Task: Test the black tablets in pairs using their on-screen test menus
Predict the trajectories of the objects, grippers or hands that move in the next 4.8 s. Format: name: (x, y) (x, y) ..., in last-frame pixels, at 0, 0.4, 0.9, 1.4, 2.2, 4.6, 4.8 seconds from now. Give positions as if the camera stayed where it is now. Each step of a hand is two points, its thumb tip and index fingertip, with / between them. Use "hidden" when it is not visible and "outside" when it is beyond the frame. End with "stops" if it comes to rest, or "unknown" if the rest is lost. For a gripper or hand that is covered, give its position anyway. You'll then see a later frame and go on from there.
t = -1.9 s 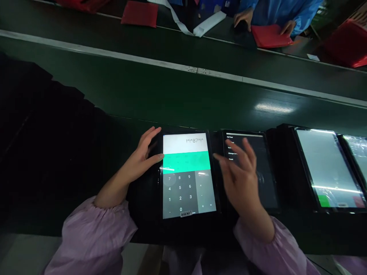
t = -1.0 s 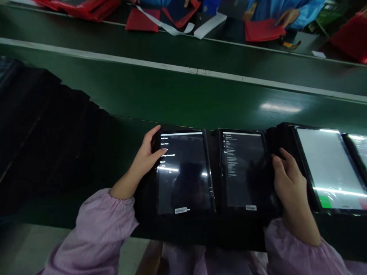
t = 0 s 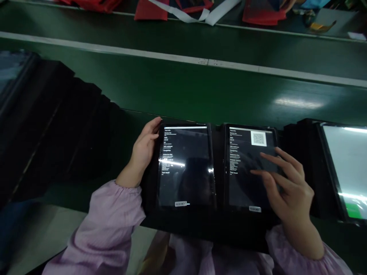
black tray holding two tablets: (11, 76) (11, 76) (11, 76) hidden hidden (41, 171) (102, 169)
left hand: (156, 133)/(161, 119) (173, 138)/(163, 117) (165, 134)/(163, 118) (163, 130)/(161, 120) (162, 136)/(159, 119) (85, 224)/(72, 197) unknown
right hand: (261, 170)/(248, 171) (264, 158)/(256, 150) (263, 151)/(255, 140) (256, 152)/(251, 141) (263, 160)/(251, 152) (308, 185)/(290, 170) (310, 187)/(292, 171)

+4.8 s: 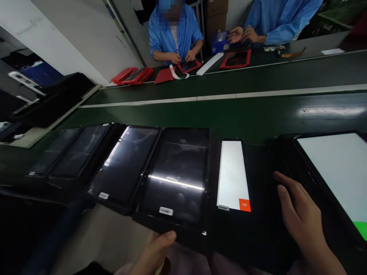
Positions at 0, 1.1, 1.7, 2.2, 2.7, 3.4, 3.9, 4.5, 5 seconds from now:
black tray holding two tablets: (121, 168) (199, 173) (200, 174) (199, 170) stops
right hand: (278, 185)/(270, 175) (241, 149)/(243, 140) (264, 172)/(255, 160) (255, 205)/(242, 190) (255, 194)/(243, 171) (247, 204)/(231, 200) (252, 200)/(238, 190) (228, 204)/(220, 200) (224, 202)/(216, 200)

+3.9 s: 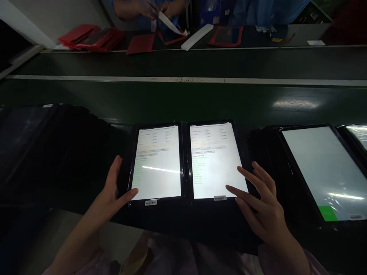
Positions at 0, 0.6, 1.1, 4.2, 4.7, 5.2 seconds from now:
left hand: (135, 181)/(111, 154) (141, 191)/(124, 158) (138, 188)/(122, 154) unknown
right hand: (236, 194)/(224, 186) (213, 202)/(204, 197) (208, 201)/(200, 198) (208, 166)/(204, 171) (238, 150)/(231, 148) (229, 151)/(222, 148)

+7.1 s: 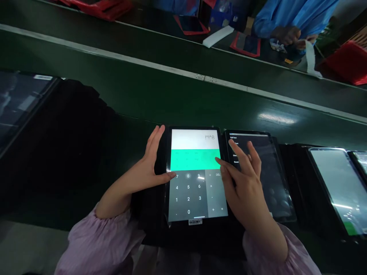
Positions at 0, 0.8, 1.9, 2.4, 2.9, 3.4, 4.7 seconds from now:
left hand: (178, 170)/(163, 124) (171, 147)/(163, 124) (180, 134)/(174, 117) (173, 142)/(169, 117) (183, 141)/(168, 112) (178, 137)/(164, 110) (178, 135)/(164, 112)
right hand: (222, 168)/(211, 160) (249, 158)/(238, 151) (258, 186)/(244, 175) (270, 180)/(256, 174) (261, 162)/(251, 151) (267, 153)/(257, 143) (282, 164)/(265, 160)

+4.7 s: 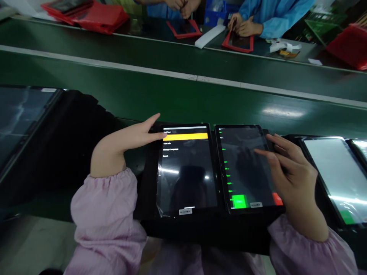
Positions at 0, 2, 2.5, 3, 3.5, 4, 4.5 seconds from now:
black tray holding two tablets: (16, 124) outside (56, 172) (200, 174) (191, 173) (193, 172) (181, 176)
left hand: (168, 132)/(157, 113) (36, 183)/(66, 171) (75, 208)/(67, 188) outside/(225, 272) (195, 123)/(195, 117) (193, 126)/(196, 119) (101, 167)/(113, 161)

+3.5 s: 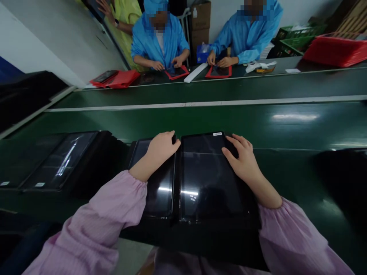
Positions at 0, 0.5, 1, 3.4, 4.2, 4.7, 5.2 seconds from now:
black tray holding two tablets: (178, 180) (177, 178) (171, 183) (214, 165) stops
left hand: (179, 139)/(180, 134) (178, 141)/(180, 136) (113, 180)/(122, 175) (168, 172)/(147, 158) (157, 161)/(147, 150) (163, 158)/(150, 146) (159, 155)/(146, 149)
right hand: (221, 147)/(222, 138) (222, 147)/(221, 140) (254, 175)/(241, 163) unknown

